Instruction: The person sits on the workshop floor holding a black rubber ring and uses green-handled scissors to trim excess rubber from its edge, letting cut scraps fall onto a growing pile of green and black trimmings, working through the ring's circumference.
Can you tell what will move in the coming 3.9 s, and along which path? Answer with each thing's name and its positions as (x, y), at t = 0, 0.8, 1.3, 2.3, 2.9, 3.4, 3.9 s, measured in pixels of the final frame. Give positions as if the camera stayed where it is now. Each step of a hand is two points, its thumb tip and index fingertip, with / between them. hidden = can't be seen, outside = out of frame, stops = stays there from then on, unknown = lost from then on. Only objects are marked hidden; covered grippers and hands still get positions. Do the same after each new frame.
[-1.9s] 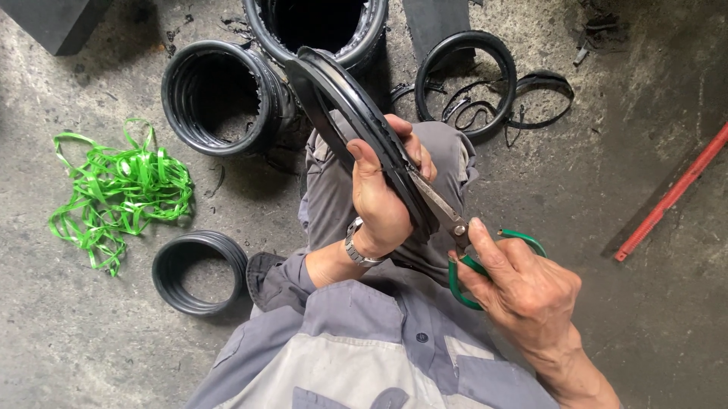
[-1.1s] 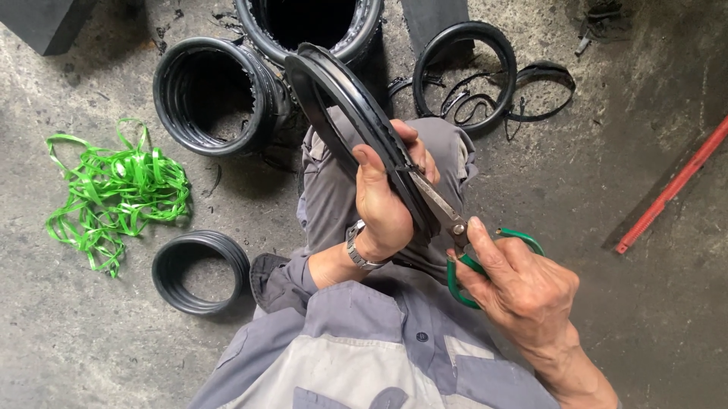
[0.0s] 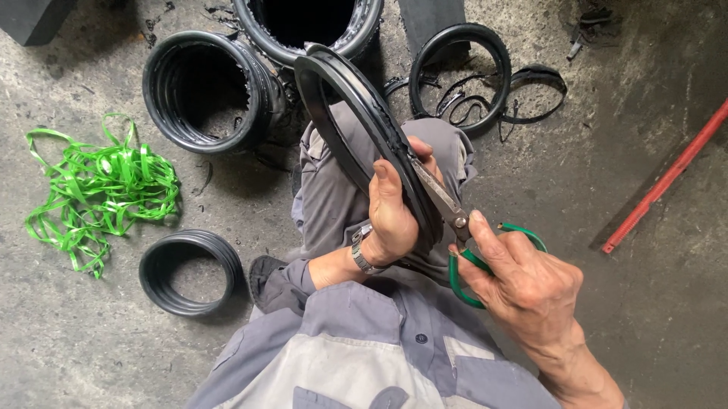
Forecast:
black rubber ring: (370, 145) (377, 153) (378, 162) (373, 144) (369, 130) (360, 132) (360, 137)
left hand: (376, 166)/(427, 149) (392, 184)/(433, 170) (399, 205)/(431, 187) (311, 122)/(379, 96) (319, 125)/(383, 102) (328, 133)/(387, 114) (337, 142)/(393, 124)

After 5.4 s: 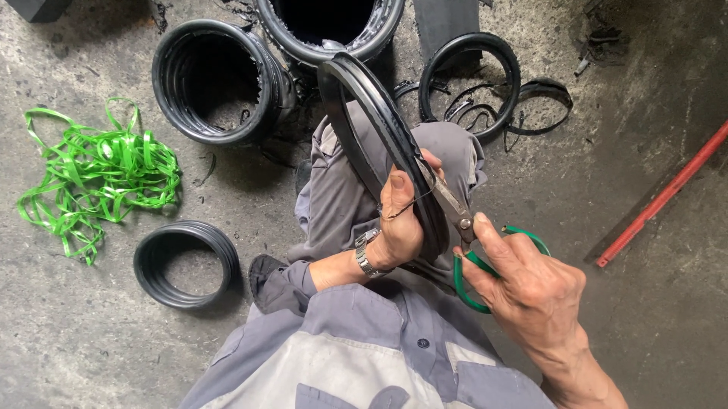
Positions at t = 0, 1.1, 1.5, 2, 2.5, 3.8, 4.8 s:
black rubber ring: (383, 155) (391, 148) (389, 145) (382, 146) (381, 147) (385, 158) (360, 145)
green-handled scissors: (465, 225) (474, 243) (477, 241) (471, 236) (468, 233) (472, 222) (464, 240)
left hand: (393, 175)/(432, 164) (341, 114)/(415, 105) (349, 115)/(418, 105) (351, 119)/(415, 112) (349, 120)/(413, 113) (384, 150)/(437, 146) (305, 129)/(377, 110)
right hand: (463, 258)/(477, 217) (470, 272)/(491, 236) (472, 273)/(493, 235) (467, 269)/(485, 229) (460, 265)/(480, 225) (470, 258)/(486, 214) (461, 274)/(477, 227)

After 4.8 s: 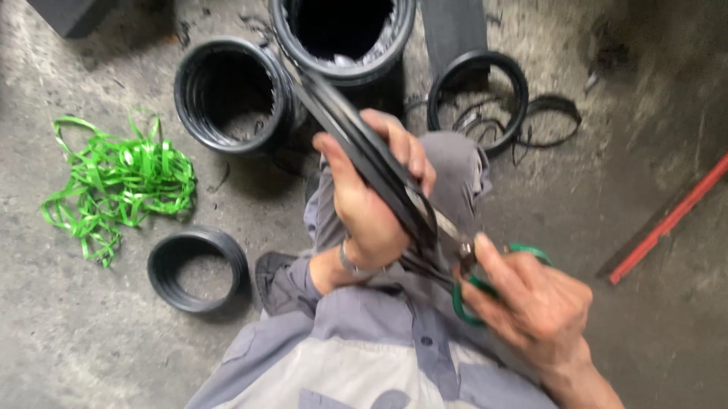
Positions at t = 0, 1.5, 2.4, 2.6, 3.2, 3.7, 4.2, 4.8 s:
black rubber ring: (366, 159) (385, 145) (388, 158) (390, 160) (395, 165) (377, 148) (384, 141) (379, 140)
green-handled scissors: (466, 250) (473, 234) (475, 231) (475, 228) (478, 221) (480, 240) (479, 236) (471, 234)
left hand: (315, 145)/(383, 127) (360, 129)/(417, 123) (389, 157)/(435, 156) (392, 162)/(436, 156) (403, 176)/(444, 174) (323, 133)/(392, 114) (338, 119)/(404, 113) (344, 128)/(405, 122)
right hand: (464, 283)/(479, 237) (467, 266)/(486, 226) (471, 264)/(489, 223) (472, 262)/(489, 220) (479, 260)/(494, 216) (480, 275)/(496, 229) (476, 270)/(495, 229) (470, 271)/(485, 226)

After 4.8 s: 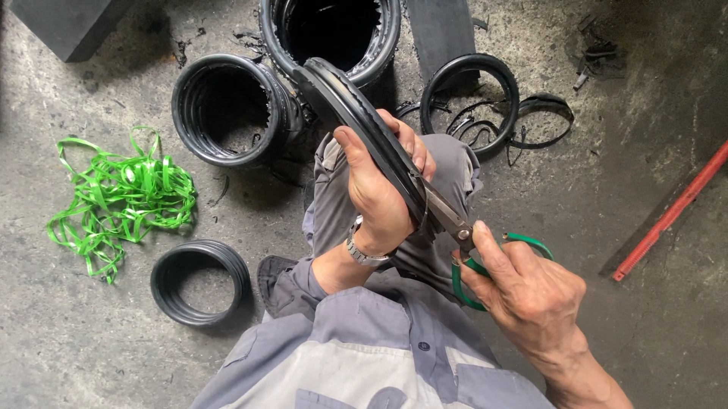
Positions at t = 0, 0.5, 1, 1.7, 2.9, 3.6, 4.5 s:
green-handled scissors: (464, 235) (464, 230) (466, 224) (466, 217) (466, 230) (461, 227) (458, 223)
left hand: (332, 134)/(393, 126) (351, 148)/(408, 140) (363, 151)/(416, 145) (376, 157)/(425, 149) (300, 125)/(369, 101) (321, 130)/(384, 123) (344, 150)/(398, 142)
right hand: (464, 272)/(477, 227) (463, 267)/(476, 222) (466, 260)/(478, 216) (466, 256)/(478, 210) (468, 267)/(479, 223) (462, 263)/(473, 218) (461, 260)/(469, 215)

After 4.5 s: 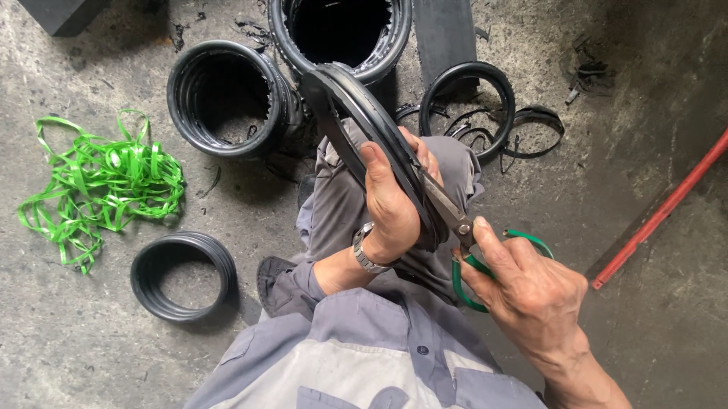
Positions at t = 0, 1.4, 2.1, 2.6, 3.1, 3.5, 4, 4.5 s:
black rubber ring: (374, 155) (392, 163) (391, 158) (392, 148) (392, 151) (401, 150) (405, 152) (411, 156)
green-handled scissors: (464, 229) (469, 210) (489, 220) (475, 229) (473, 223) (481, 224) stops
left hand: (358, 150)/(411, 146) (405, 182)/(441, 176) (337, 111)/(397, 100) (353, 126)/(409, 111) (372, 140)/(424, 132) (386, 144)/(435, 136) (392, 148)/(438, 138) (393, 154)/(436, 141)
right hand: (465, 267)/(477, 222) (470, 253)/(482, 202) (479, 251)/(502, 210) (473, 266)/(489, 220) (471, 262)/(489, 215) (472, 258)/(500, 213) (477, 260)/(495, 212) (480, 256)/(504, 212)

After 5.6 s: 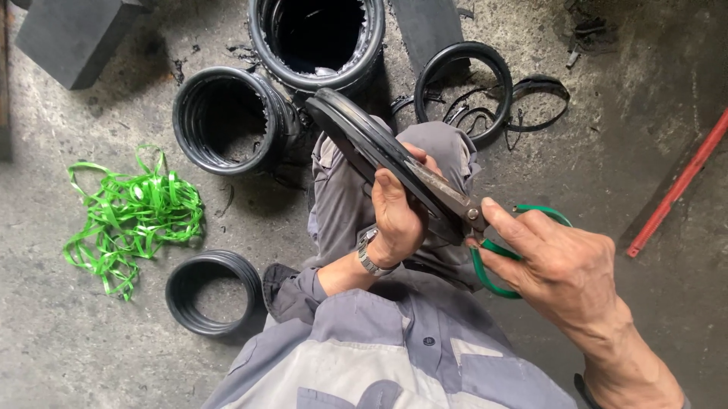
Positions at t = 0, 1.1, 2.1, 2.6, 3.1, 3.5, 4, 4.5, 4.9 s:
black rubber ring: (386, 165) (376, 148) (379, 163) (377, 159) (377, 156) (384, 157) (388, 157) (393, 163) (394, 164)
green-handled scissors: (473, 215) (476, 201) (476, 203) (478, 203) stops
left hand: (380, 178)/(421, 157) (382, 158)/(392, 121) (351, 146)/(375, 106) (358, 154)/(375, 121) (361, 157)/(375, 128) (376, 164)/(386, 130) (379, 164)/(390, 133) (396, 175)/(407, 141) (398, 178)/(409, 145)
right hand: (476, 252)/(486, 203) (485, 239)/(491, 189) (488, 239)/(487, 190) (485, 233)/(492, 187) (495, 236)/(493, 182) (493, 234)/(497, 176) (495, 231)/(498, 176) (501, 238)/(504, 181) (504, 245)/(498, 185)

